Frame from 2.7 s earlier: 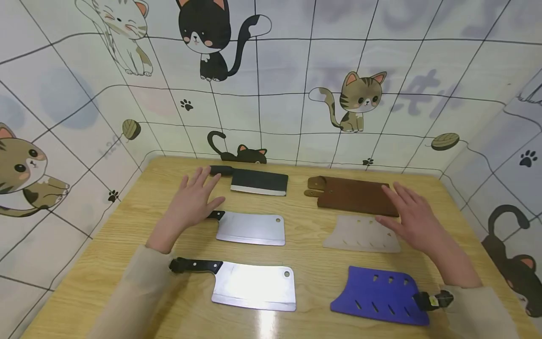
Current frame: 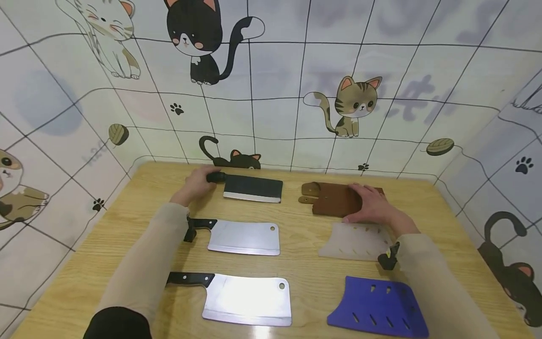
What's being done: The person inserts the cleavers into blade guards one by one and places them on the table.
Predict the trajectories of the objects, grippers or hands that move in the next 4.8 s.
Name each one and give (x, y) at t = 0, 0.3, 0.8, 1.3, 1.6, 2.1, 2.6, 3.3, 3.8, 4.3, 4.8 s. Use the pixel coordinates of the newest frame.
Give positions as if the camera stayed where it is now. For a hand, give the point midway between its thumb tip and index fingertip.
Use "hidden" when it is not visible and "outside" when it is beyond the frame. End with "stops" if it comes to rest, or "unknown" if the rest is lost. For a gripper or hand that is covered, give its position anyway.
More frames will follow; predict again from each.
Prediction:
black-bladed cleaver: (244, 186) (244, 185) (244, 186) (244, 188) (244, 188) (244, 187) (252, 181) (258, 183) (264, 189) (270, 190) (278, 189)
brown leather sheath: (346, 201) (346, 200) (346, 201) (345, 200) (346, 200) (347, 199) (341, 197) (336, 195) (332, 198) (325, 196) (321, 196)
left hand: (220, 177) (221, 176) (223, 178) (222, 183) (222, 183) (222, 180) (227, 177) (234, 176) (241, 181) (248, 182) (257, 181)
right hand: (350, 203) (349, 202) (349, 203) (352, 203) (355, 204) (355, 203) (348, 200) (341, 197) (336, 200) (331, 199) (327, 198)

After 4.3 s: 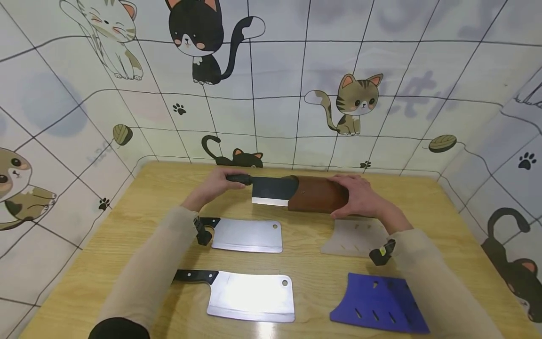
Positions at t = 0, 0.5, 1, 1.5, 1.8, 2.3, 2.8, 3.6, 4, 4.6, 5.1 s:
black-bladed cleaver: (272, 188) (280, 187) (282, 185) (282, 184) (280, 183) (278, 180) (276, 181) stops
brown leather sheath: (327, 194) (322, 194) (318, 193) (315, 192) (311, 192) stops
left hand: (250, 181) (259, 180) (263, 180) (269, 179) (272, 179) (277, 179) (271, 179) (267, 177) (252, 172) (215, 196) (192, 209)
right hand: (333, 196) (329, 195) (324, 193) (322, 193) (319, 193) (317, 192) (313, 193) (311, 193) (326, 197) (358, 223) (370, 235)

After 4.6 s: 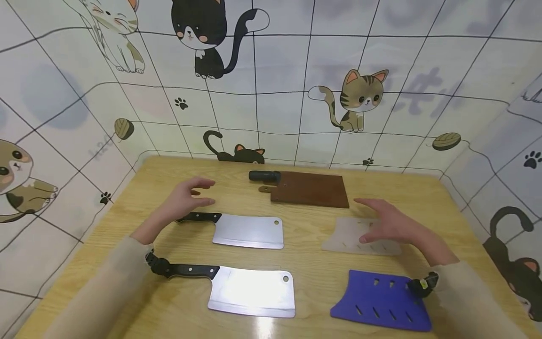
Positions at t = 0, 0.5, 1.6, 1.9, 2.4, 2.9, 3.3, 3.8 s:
smaller silver cleaver with black handle: (237, 230) (237, 230) (237, 230) (237, 230) (244, 228) (253, 214) (263, 205) (270, 203)
left hand: (217, 192) (193, 205) (196, 219) (198, 221) (206, 219) (212, 210) (221, 205) (228, 203)
right hand: (360, 220) (372, 232) (370, 237) (371, 233) (369, 232) (362, 232) (357, 232) (353, 230)

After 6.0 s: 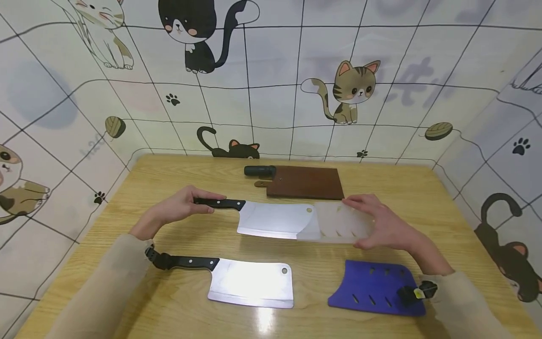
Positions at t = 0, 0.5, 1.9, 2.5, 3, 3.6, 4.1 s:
smaller silver cleaver with black handle: (264, 218) (274, 218) (299, 214) (295, 214) (297, 219) stops
translucent white blade guard: (339, 223) (329, 223) (317, 216) (310, 217) (312, 221) stops
left hand: (223, 207) (233, 206) (256, 204) (251, 206) (247, 214) (248, 210) (243, 210)
right hand: (351, 224) (342, 223) (330, 215) (321, 217) (322, 222) stops

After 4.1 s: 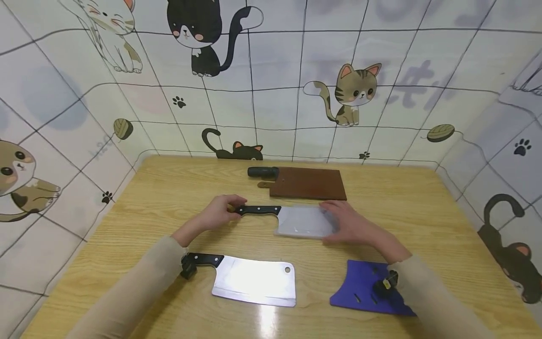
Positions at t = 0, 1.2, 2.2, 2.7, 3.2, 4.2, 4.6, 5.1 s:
larger silver cleaver with black handle: (241, 279) (241, 279) (241, 277) (237, 278) (243, 277) (267, 220) (269, 219) (270, 214)
blue slotted blade guard: (370, 288) (376, 288) (378, 285) (376, 279) (375, 266) (355, 248) (352, 248) (350, 235)
left hand: (246, 210) (200, 253) (200, 256) (198, 257) (207, 253) (225, 218) stops
right hand: (326, 223) (373, 282) (382, 288) (380, 281) (377, 269) (361, 251) (358, 250) (358, 239)

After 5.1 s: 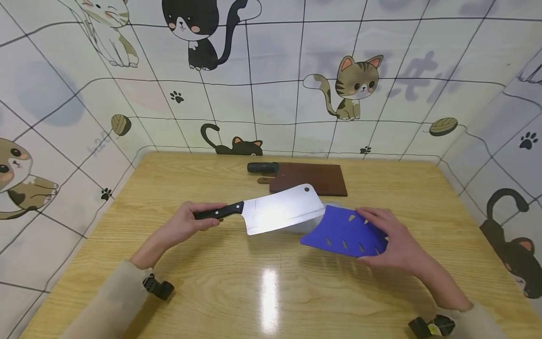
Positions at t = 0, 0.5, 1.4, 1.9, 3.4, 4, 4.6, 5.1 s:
larger silver cleaver with black handle: (270, 211) (269, 225) (267, 237) (271, 234) (277, 245) (277, 247) (291, 244) (298, 241)
blue slotted blade guard: (351, 233) (352, 235) (349, 244) (353, 241) (348, 251) (348, 253) (337, 251) (332, 249)
left hand: (226, 215) (224, 223) (225, 227) (227, 227) (238, 227) (239, 227) (252, 228) (266, 234)
right hand: (359, 235) (361, 237) (357, 246) (362, 243) (358, 252) (358, 254) (347, 252) (341, 250)

